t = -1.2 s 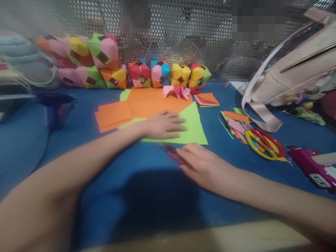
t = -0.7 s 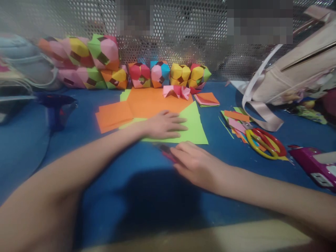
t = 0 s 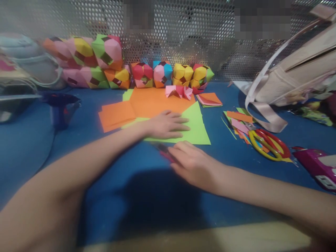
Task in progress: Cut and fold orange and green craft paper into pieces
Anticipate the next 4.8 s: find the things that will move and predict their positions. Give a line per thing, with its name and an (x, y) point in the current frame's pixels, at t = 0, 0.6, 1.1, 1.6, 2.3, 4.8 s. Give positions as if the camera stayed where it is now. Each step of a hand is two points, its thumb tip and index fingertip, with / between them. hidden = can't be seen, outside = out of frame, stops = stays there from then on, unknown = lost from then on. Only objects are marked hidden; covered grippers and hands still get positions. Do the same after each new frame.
pink utility knife: (165, 153) (157, 153) (187, 138) (243, 108) (249, 113) hidden
lime green paper sheet: (190, 130) (190, 130) (190, 130) (190, 130) (192, 122) (202, 131)
left hand: (182, 137)/(188, 131) (182, 137)/(188, 131) (179, 138)/(186, 130) (180, 132)/(184, 126) (185, 134)/(187, 122) (195, 147)/(194, 125)
right hand: (172, 163)/(169, 160) (166, 164)/(164, 164) (198, 146)/(188, 142) (243, 116)/(240, 116) (197, 134)/(199, 127) (237, 113)/(230, 115)

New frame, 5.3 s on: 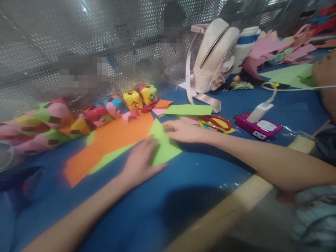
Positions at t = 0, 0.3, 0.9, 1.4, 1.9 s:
lime green paper sheet: (160, 146) (160, 146) (154, 148) (155, 141) (155, 137)
left hand: (166, 164)/(158, 143) (164, 163)/(158, 142) (147, 150)/(148, 140) unknown
right hand: (169, 134)/(158, 129) (172, 133)/(161, 127) (165, 132)/(154, 127) (167, 126)/(165, 117) (169, 126)/(165, 122)

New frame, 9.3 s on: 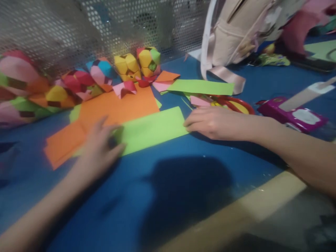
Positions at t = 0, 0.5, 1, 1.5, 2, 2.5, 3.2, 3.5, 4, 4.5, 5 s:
lime green paper sheet: (151, 130) (150, 132) (149, 132) (148, 132) (149, 131) (149, 131) (148, 131) (145, 132) (143, 133) (149, 131) (146, 133)
left hand: (121, 141)/(120, 130) (123, 144)/(127, 145) (123, 144)/(127, 149) (124, 145)/(130, 149) (126, 154)/(134, 157) (150, 160)/(152, 148) (173, 162)/(170, 134) (174, 163)/(165, 141) (175, 164)/(169, 139) (178, 165)/(171, 136) (178, 166)/(171, 137)
right hand: (193, 127)/(190, 136) (193, 128)/(188, 136) (192, 128)/(188, 136) (193, 129)/(188, 136) (192, 128)/(188, 136) (192, 128)/(189, 136) (187, 129)/(189, 134) (166, 134)/(163, 142) (154, 129)/(153, 138) (186, 117)/(183, 127) (162, 123)/(162, 129)

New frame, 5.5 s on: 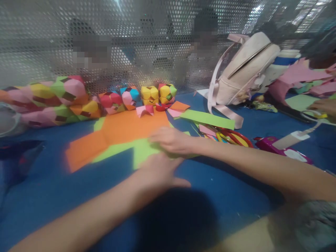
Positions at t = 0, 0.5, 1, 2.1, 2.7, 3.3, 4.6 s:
lime green paper sheet: (160, 150) (162, 149) (162, 150) (164, 151) (162, 149) (173, 150) (167, 153)
left hand: (187, 186)/(184, 156) (189, 185)/(184, 155) (189, 187)/(183, 156) (190, 188)/(183, 155) (190, 185)/(182, 155) (172, 153)/(166, 145) (161, 170)/(162, 177)
right hand: (157, 142)/(148, 146) (139, 155)/(131, 163) (128, 151)/(120, 155) (148, 156)/(138, 142) (174, 146)/(169, 131) (182, 138)/(175, 132) (192, 161)/(194, 165)

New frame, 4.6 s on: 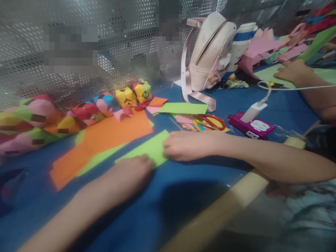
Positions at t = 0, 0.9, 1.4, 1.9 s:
lime green paper sheet: (146, 152) (147, 159) (149, 158) (149, 155)
left hand: (143, 169)/(145, 175) (148, 193)/(162, 184) (141, 196)/(150, 197) (142, 193)/(135, 200)
right hand: (170, 154)/(174, 157) (180, 159)/(181, 167) (188, 150)/(196, 155) (188, 150)/(194, 155)

